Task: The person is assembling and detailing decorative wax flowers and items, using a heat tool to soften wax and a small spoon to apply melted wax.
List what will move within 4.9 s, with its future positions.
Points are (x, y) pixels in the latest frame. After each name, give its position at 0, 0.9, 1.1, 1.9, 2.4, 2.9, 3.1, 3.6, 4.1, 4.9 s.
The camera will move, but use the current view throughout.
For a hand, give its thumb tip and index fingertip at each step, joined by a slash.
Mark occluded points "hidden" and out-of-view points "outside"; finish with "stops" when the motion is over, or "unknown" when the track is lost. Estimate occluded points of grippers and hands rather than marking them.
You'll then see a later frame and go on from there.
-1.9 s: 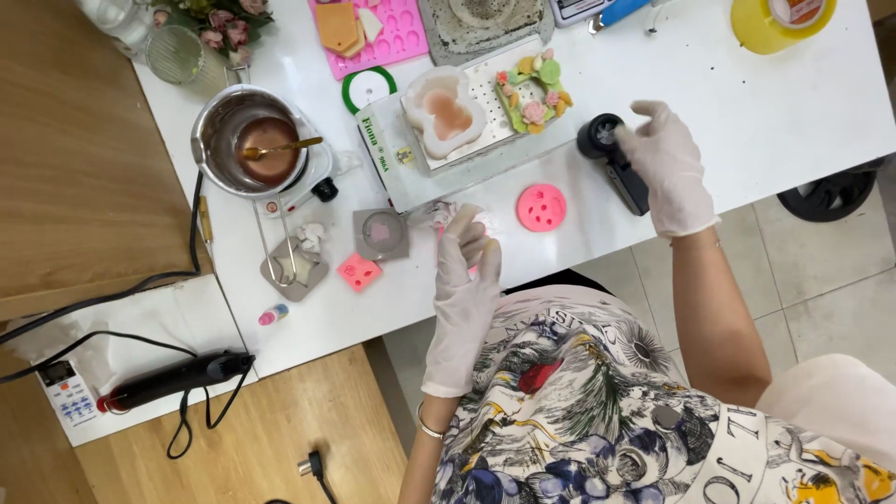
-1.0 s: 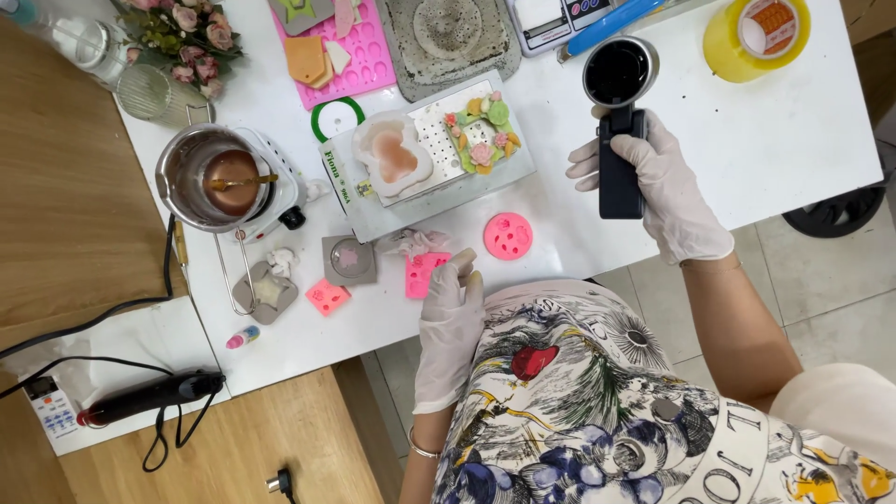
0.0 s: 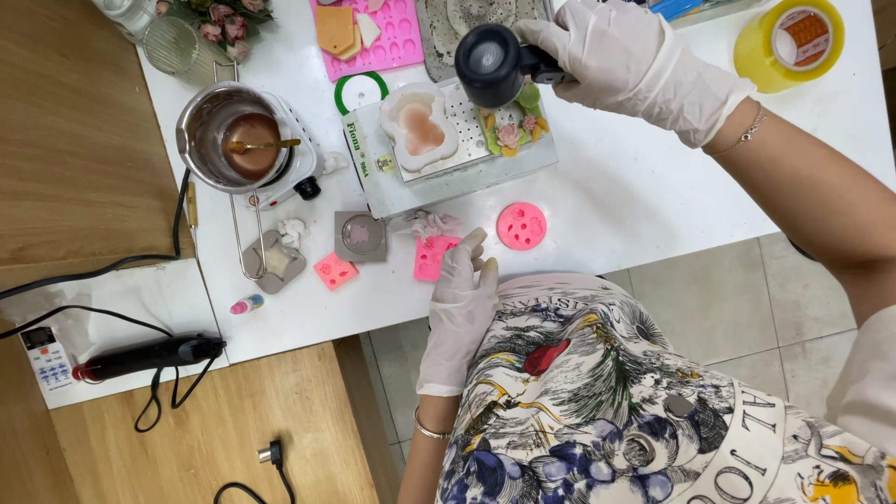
black handheld fan: (510, 64) (496, 77) (501, 73) (505, 64) (551, 84) (556, 82) (572, 78) (599, 81) (612, 100) (608, 98)
left hand: (490, 266)/(477, 234) (494, 267)/(484, 242) (495, 268)/(484, 245) (495, 267)/(480, 231) (513, 241)/(493, 204) (504, 197)/(521, 177) (512, 198)/(521, 172) (514, 184)/(523, 180) (524, 180)/(532, 165) (541, 199)/(523, 176)
right hand: (560, 70)/(521, 10) (550, 87)/(519, 39) (554, 83)/(523, 33) (549, 72)/(533, 30) (570, 125)/(568, 74) (573, 123)/(576, 70) (582, 125)/(587, 72) (599, 129)/(610, 81) (607, 150)/(623, 108) (604, 149)/(621, 105)

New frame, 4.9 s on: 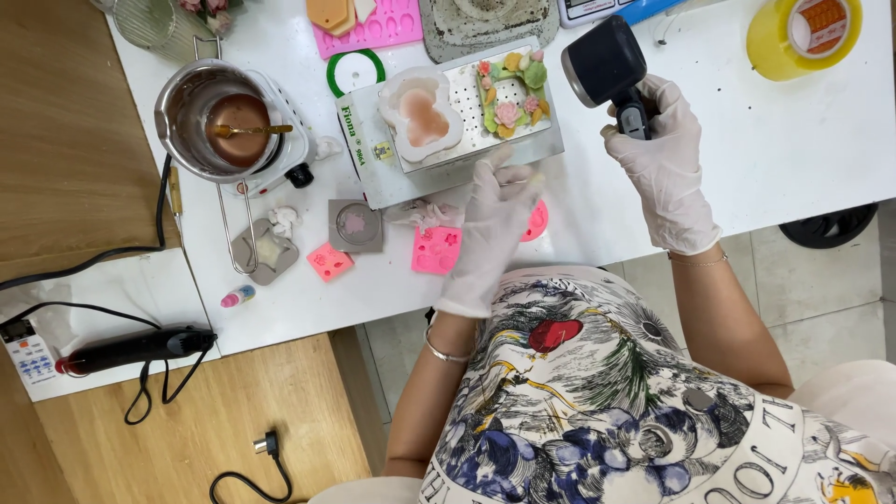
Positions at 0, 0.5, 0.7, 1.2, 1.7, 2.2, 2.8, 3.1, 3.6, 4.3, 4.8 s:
black handheld fan: (613, 77) (568, 92) (574, 90) (584, 86) (583, 86) (592, 81) (633, 57) (623, 56) (601, 61) (622, 63) (626, 62)
green wax frame decorated with flowers: (512, 94) (512, 94) (512, 94) (512, 94) (512, 94) (507, 75) (523, 12) outside (495, 16) (514, 23) (516, 22)
left hand: (537, 181)/(519, 156) (489, 154)/(464, 13) (496, 144)/(490, 8) (500, 142)/(521, 11) (497, 125)/outside (505, 127)/outside (477, 44)/outside (425, 12)/outside (456, 22)/(465, 2) (457, 10)/(506, 26) (440, 19)/(509, 31)
right hand: (604, 131)/(625, 85) (566, 142)/(586, 93) (570, 138)/(593, 93) (574, 137)/(599, 91) (573, 139)/(598, 93) (578, 139)/(604, 91) (602, 116)/(643, 58) (592, 116)/(632, 58) (574, 118)/(616, 61) (587, 120)/(631, 75) (591, 120)/(640, 72)

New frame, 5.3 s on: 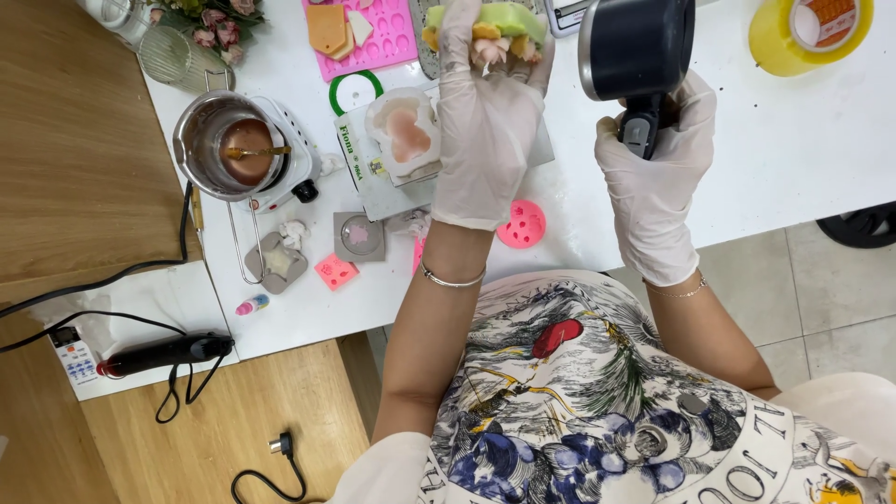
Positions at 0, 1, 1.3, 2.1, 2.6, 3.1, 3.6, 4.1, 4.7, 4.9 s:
black handheld fan: (638, 67) (648, 63) (683, 68) (711, 75) (656, 78) (637, 94) (663, 111) (611, 139) (427, 95) (411, 95)
green wax frame decorated with flowers: (487, 35) (534, 74) (557, 84) (546, 33) (529, 35) (533, 29) (530, 38) (499, 66) (471, 92) (463, 86)
left hand: (454, 23)/(475, 59) (551, 74)/(516, 24) (537, 67)/(555, 54) (461, 3)/outside (471, 12)/(512, 8) (475, 36)/outside (467, 53)/outside (440, 82)/(454, 37) (417, 96)/(427, 42) (409, 98)/(419, 42)
right hand: (602, 123)/(653, 77) (622, 127)/(671, 82) (646, 134)/(699, 95) (669, 131)/(724, 102) (636, 132)/(693, 79) (636, 124)/(682, 91) (645, 143)/(682, 117) (620, 152)/(651, 124) (602, 87)/(593, 27) (582, 95)/(572, 33)

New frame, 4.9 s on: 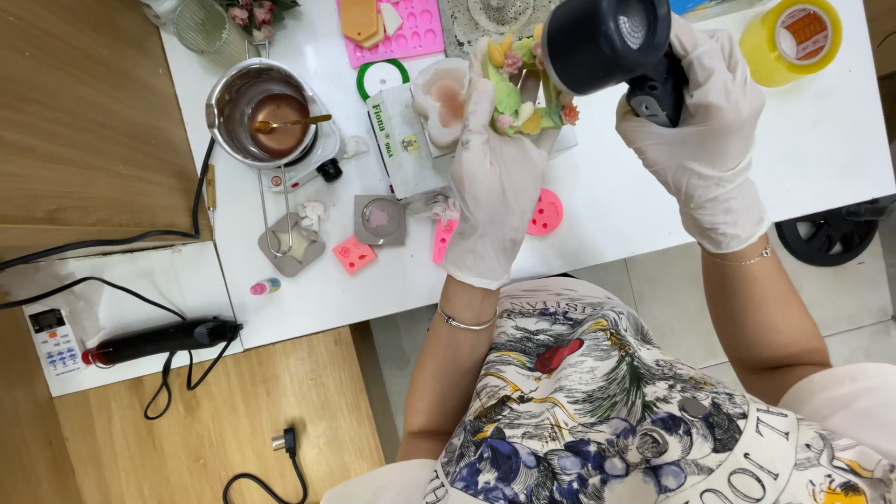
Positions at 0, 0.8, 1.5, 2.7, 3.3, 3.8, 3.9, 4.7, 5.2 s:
black handheld fan: (620, 56) (632, 16) (646, 48) (633, 149) stops
green wax frame decorated with flowers: (529, 84) (539, 92) (477, 89) (631, 74) (637, 82) (639, 87) (635, 86) (574, 68) (575, 67)
left hand: (478, 91)/(487, 40) (465, 74)/(527, 53) (412, 83)/(458, 43) (517, 48)/(588, 30) (552, 59)/(575, 31) (565, 67)/(587, 49) (561, 67)/(590, 36) (516, 32)/(569, 15) (520, 21)/(569, 10)
right hand: (641, 100)/(649, 39) (665, 77)/(675, 37) (634, 85)/(645, 37) (594, 172)/(598, 158) (855, 147)/(773, 50) (700, 166)/(647, 78) (684, 149)/(633, 72) (631, 79)/(572, 42) (619, 82)/(562, 46)

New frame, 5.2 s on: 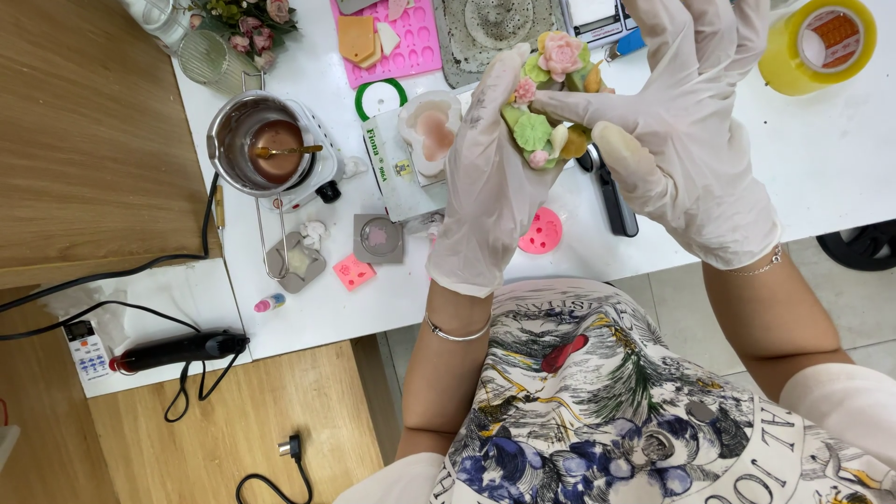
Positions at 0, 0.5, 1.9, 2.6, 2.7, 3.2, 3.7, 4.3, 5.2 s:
green wax frame decorated with flowers: (556, 99) (557, 98) (539, 103) (519, 97) (518, 96) (515, 100) (518, 93) (551, 102) (539, 108)
left hand: (499, 57)/(546, 44) (500, 56)/(549, 57) (449, 57)/(524, 32) (455, 65)/(495, 42) (457, 62)/(494, 40) (455, 66)/(494, 40) (430, 68)/(495, 35) (523, 108)/(519, 61) (471, 118)/(491, 66)
right hand: (589, 123)/(538, 83) (587, 124)/(537, 83) (804, 103)/(692, 42) (584, 107)/(568, 53) (568, 122)/(535, 96) (562, 122)/(527, 103) (613, 155)/(589, 136) (551, 154)/(521, 121) (598, 109)/(600, 52)

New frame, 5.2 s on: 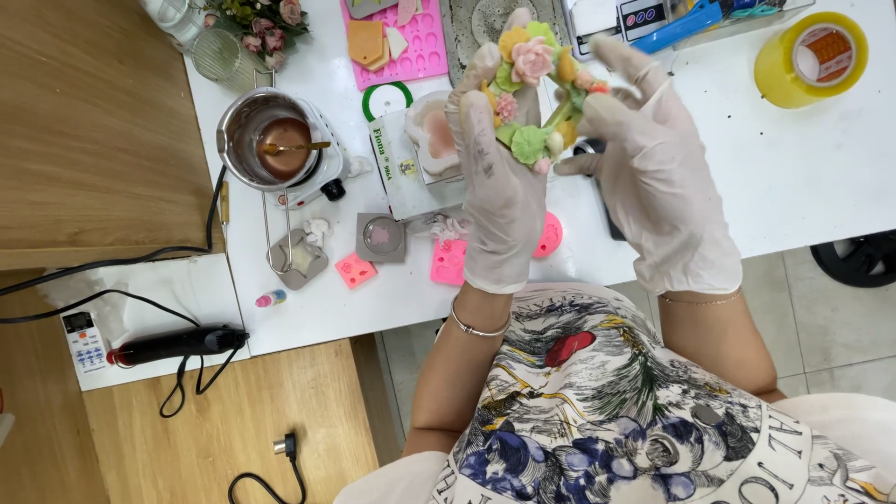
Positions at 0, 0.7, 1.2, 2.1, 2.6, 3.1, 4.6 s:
green wax frame decorated with flowers: (543, 98) (396, 233) (261, 311) (216, 159) (214, 122) (187, 120) (173, 173)
small gold spoon: (295, 146) (295, 146) (305, 123) (334, 73) outside (453, 38) hidden
left hand: (477, 107)/(497, 58) (364, 238)/(390, 198) (227, 340)/(244, 278) (249, 174)/(206, 157) (160, 157)/(196, 97) (140, 167)/(201, 76) (136, 221)/(171, 151)
right hand: (600, 97)/(603, 45) (409, 105)/(406, 114) (320, 115)/(317, 108) (345, 49)/(349, 62) (454, 2)/(432, 57) (607, 53)/(556, 89) unknown

